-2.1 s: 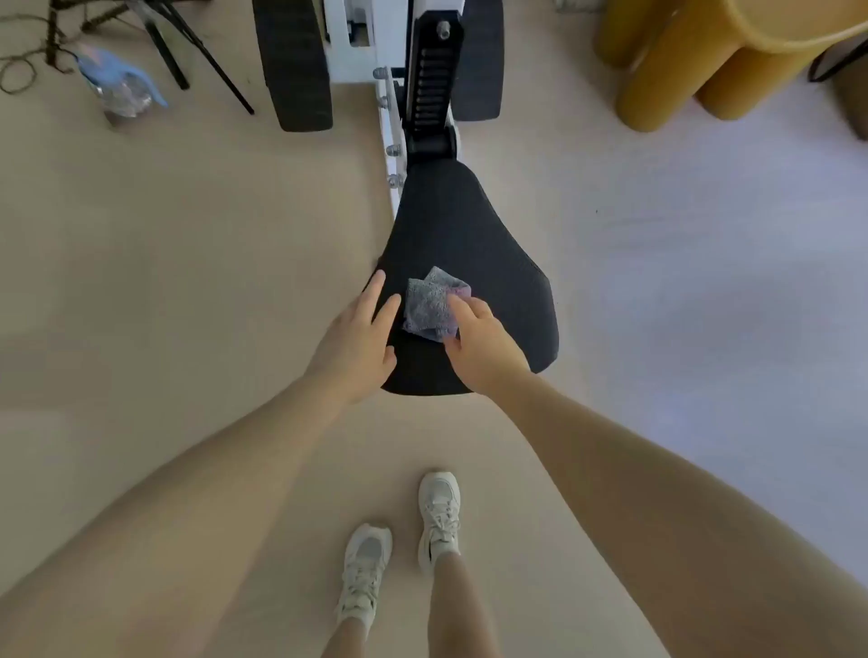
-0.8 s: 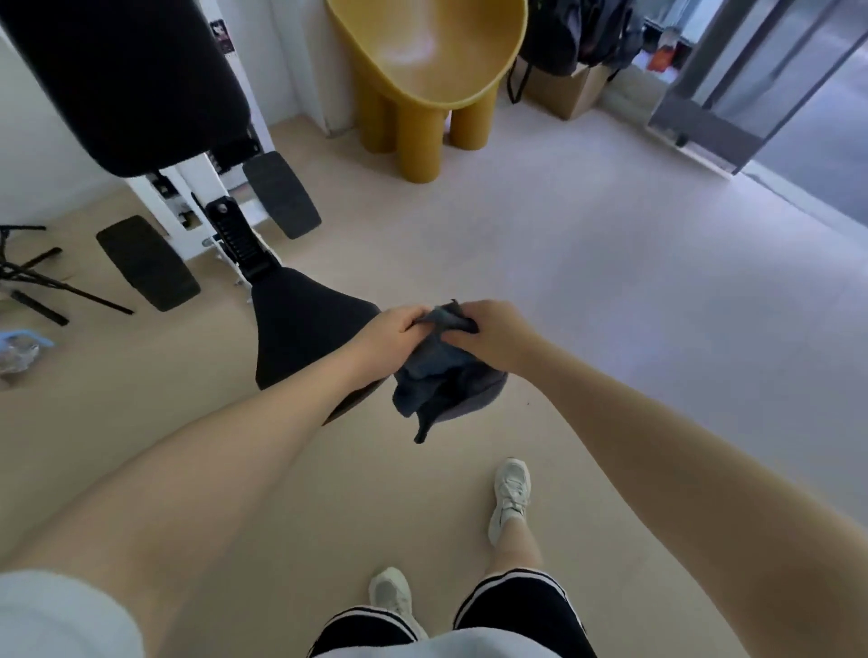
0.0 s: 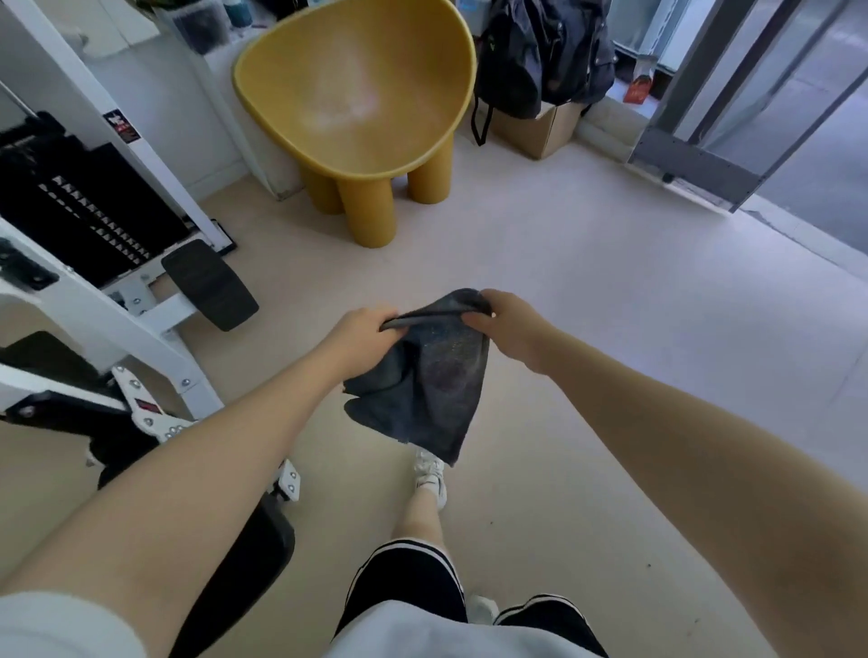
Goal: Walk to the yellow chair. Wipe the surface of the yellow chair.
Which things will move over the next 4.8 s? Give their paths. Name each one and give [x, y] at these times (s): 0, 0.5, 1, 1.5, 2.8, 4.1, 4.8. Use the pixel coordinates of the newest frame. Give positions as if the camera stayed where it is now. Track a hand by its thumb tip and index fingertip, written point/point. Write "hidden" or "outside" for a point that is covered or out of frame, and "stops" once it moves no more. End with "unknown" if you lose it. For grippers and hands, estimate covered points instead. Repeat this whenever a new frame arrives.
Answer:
grey-blue towel: [427, 374] [477, 146] [454, 42] [355, 20] [320, 68] [269, 114] [302, 146]
left hand: [405, 320]/[400, 339] [454, 129]/[446, 131] [434, 58]/[435, 67] [332, 18]/[338, 35] [311, 73]/[313, 69] [282, 120]/[240, 88] [281, 126]/[245, 111]
right hand: [465, 311]/[462, 315] [510, 99]/[501, 98] [475, 7]/outside [367, 6]/outside [314, 59]/[312, 68] [270, 114]/[262, 110] [301, 142]/[297, 146]

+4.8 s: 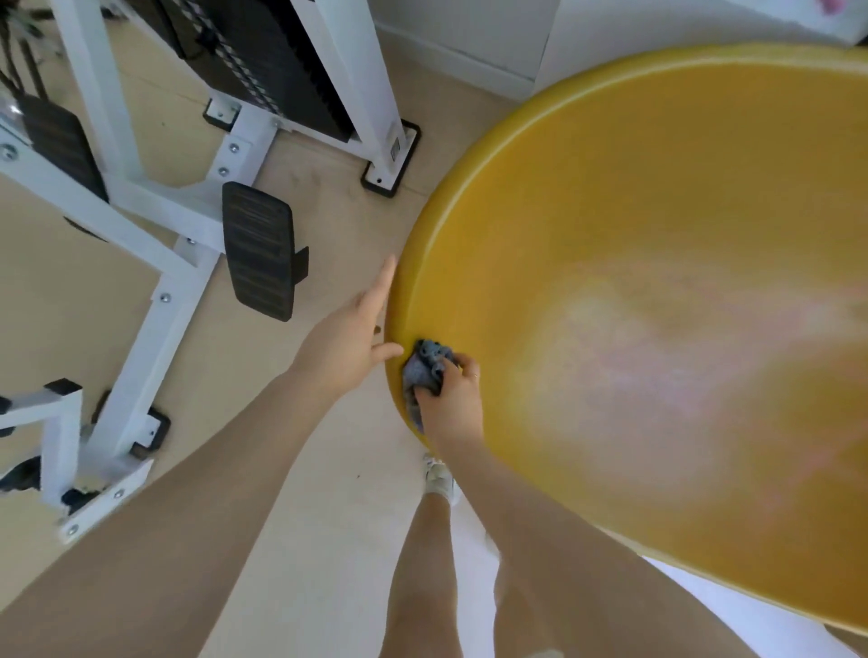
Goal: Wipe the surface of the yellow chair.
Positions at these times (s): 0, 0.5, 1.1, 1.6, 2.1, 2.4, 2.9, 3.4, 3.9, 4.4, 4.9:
grey-blue towel: [426, 377] [459, 259] [456, 368] [474, 447] [483, 363] [485, 431] [483, 379] [492, 331] [465, 365] [435, 382] [468, 231]
left hand: [411, 343]/[393, 242] [412, 383]/[378, 336] [432, 430]/[414, 392] [452, 435]/[411, 389] [455, 425]/[408, 383] [456, 442]/[407, 385] [457, 432]/[405, 382] [462, 446]/[415, 397] [463, 440]/[403, 390] [438, 392]/[379, 355] [414, 338]/[380, 300]
right hand: [427, 381]/[437, 351] [463, 259]/[476, 231] [469, 365]/[466, 336] [473, 445]/[464, 413] [488, 373]/[481, 338] [496, 440]/[483, 407] [488, 390]/[477, 357] [500, 342]/[484, 313] [474, 377]/[453, 347] [438, 398]/[416, 367] [472, 238]/[478, 191]

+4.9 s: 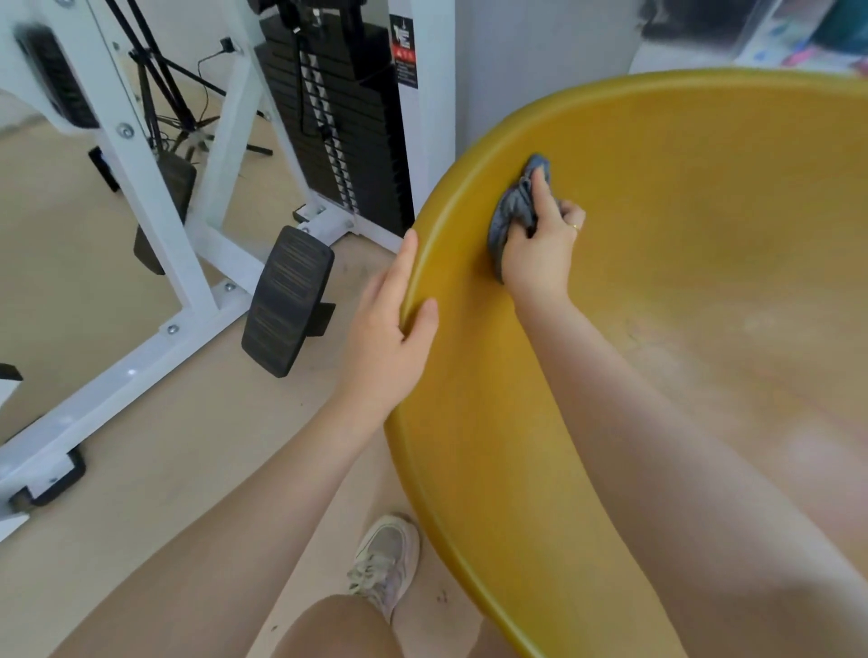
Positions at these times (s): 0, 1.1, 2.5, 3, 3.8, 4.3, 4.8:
grey-blue towel: [517, 213] [504, 196] [490, 258] [486, 244] [480, 356] [539, 322] [546, 390]
left hand: [430, 292]/[404, 224] [465, 198]/[472, 129] [464, 197]/[470, 133] [464, 194]/[470, 132] [485, 269]/[489, 204] [502, 443]/[496, 319] [504, 443]/[500, 329]
right hand: [521, 217]/[536, 169] [509, 202]/[510, 146] [496, 253]/[500, 215] [476, 248]/[491, 215] [487, 364]/[464, 335] [554, 329]/[542, 296] [560, 402]/[546, 373]

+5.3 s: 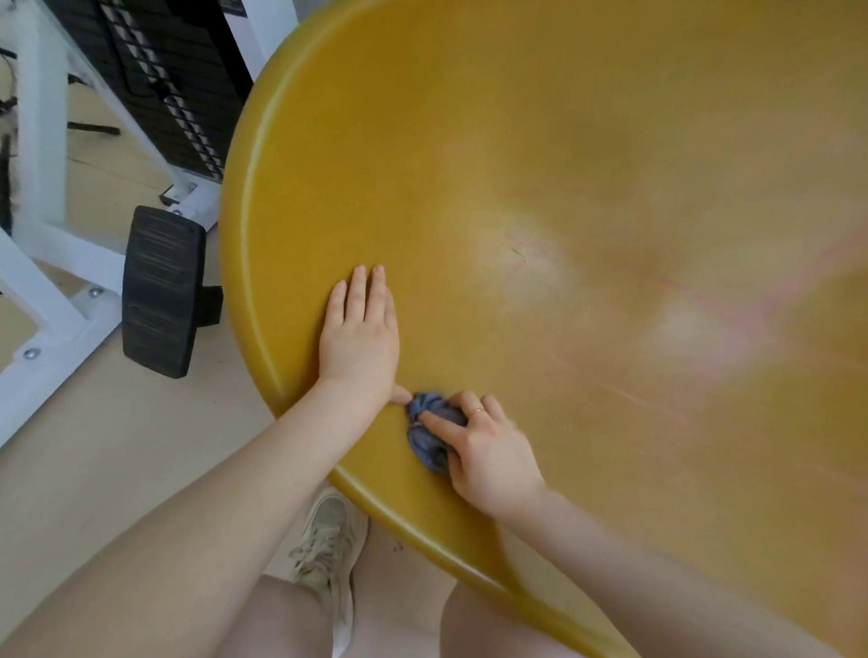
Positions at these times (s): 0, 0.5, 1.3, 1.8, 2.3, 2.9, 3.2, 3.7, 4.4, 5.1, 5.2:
grey-blue towel: [433, 429] [473, 369] [485, 400] [478, 297] [492, 265] [457, 305] [519, 194] [441, 247] [401, 198] [403, 173] [438, 148]
left hand: [412, 387]/[384, 273] [444, 404]/[423, 297] [449, 408]/[436, 324] [448, 404]/[437, 321] [452, 335]/[442, 234] [462, 332]/[423, 223] [461, 331]/[424, 223] [431, 293]/[417, 185] [395, 265]/[372, 128] stops
right hand: [450, 447]/[424, 428] [483, 364]/[469, 340] [496, 444]/[484, 410] [493, 315]/[476, 281] [503, 281]/[493, 263] [471, 342]/[456, 318] [530, 212]/[519, 179] [451, 263]/[430, 228] [402, 220]/[379, 180] [408, 206]/[382, 170] [447, 173]/[427, 130]

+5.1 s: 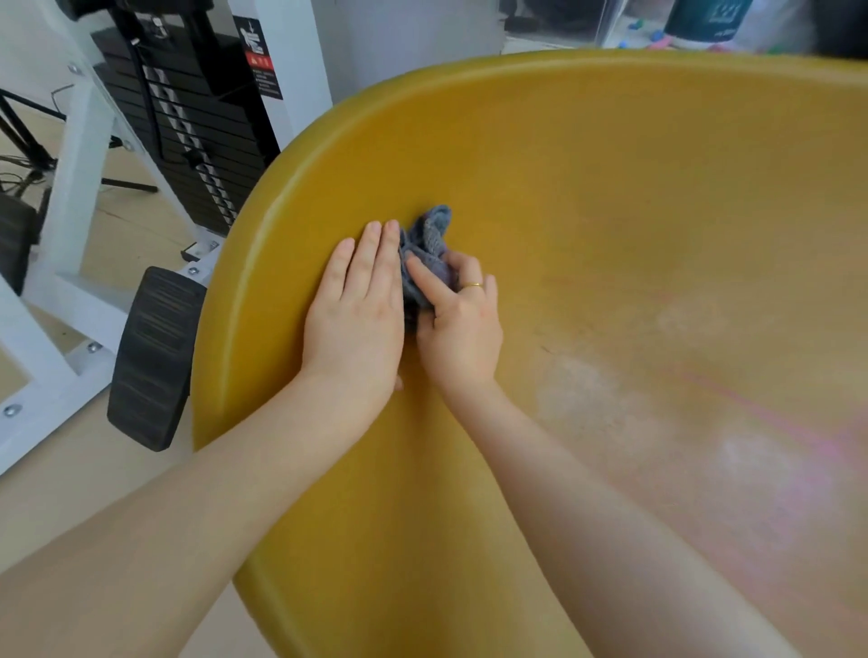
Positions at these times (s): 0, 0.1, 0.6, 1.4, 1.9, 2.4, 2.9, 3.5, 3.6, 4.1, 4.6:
grey-blue towel: [425, 262] [465, 237] [444, 244] [510, 294] [535, 340] [487, 407] [525, 411] [554, 374] [541, 415] [565, 289] [478, 551]
left hand: [408, 355]/[398, 220] [406, 356]/[395, 220] [425, 326]/[416, 202] [438, 337]/[438, 220] [440, 467]/[462, 332] [445, 464]/[466, 330] [442, 466]/[464, 332] [446, 465]/[465, 333] [444, 467]/[466, 334] [446, 463]/[466, 333] [447, 472]/[467, 340]
right hand: [427, 298]/[400, 257] [472, 263]/[454, 218] [440, 283]/[420, 231] [523, 314]/[493, 286] [548, 356]/[524, 325] [506, 436]/[480, 416] [544, 431]/[513, 392] [561, 395]/[541, 353] [554, 433]/[523, 394] [579, 309]/[560, 271] [506, 572]/[448, 528]

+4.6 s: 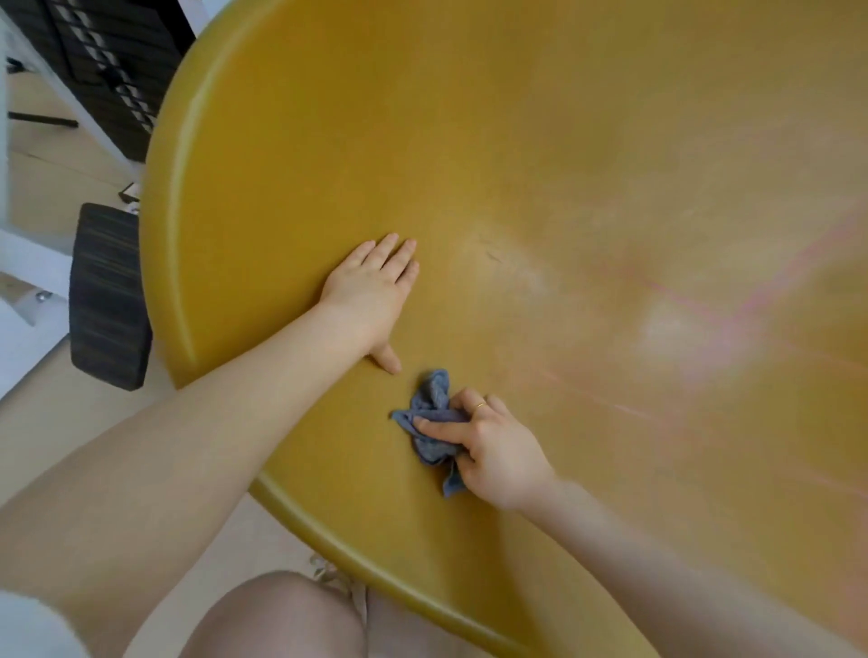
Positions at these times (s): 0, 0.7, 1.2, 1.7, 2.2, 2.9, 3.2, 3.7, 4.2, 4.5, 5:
grey-blue towel: [434, 427] [424, 508] [457, 388] [441, 532] [471, 523] [534, 442] [504, 388] [504, 412] [536, 335] [513, 437] [543, 378]
left hand: [404, 367]/[416, 248] [392, 493]/[369, 394] [395, 490]/[377, 399] [413, 504]/[412, 396] [444, 520]/[450, 385] [465, 472]/[480, 363] [467, 415]/[474, 303] [474, 415]/[482, 315] [475, 416]/[484, 316] [497, 429]/[504, 329] [503, 434]/[507, 333]
right hand: [458, 439]/[408, 413] [432, 529]/[394, 476] [469, 411]/[448, 364] [467, 572]/[433, 495] [477, 539]/[466, 483] [553, 463]/[550, 431] [509, 395]/[506, 368] [526, 428]/[501, 407] [546, 344]/[534, 315] [521, 443]/[505, 406] [552, 382]/[538, 353]

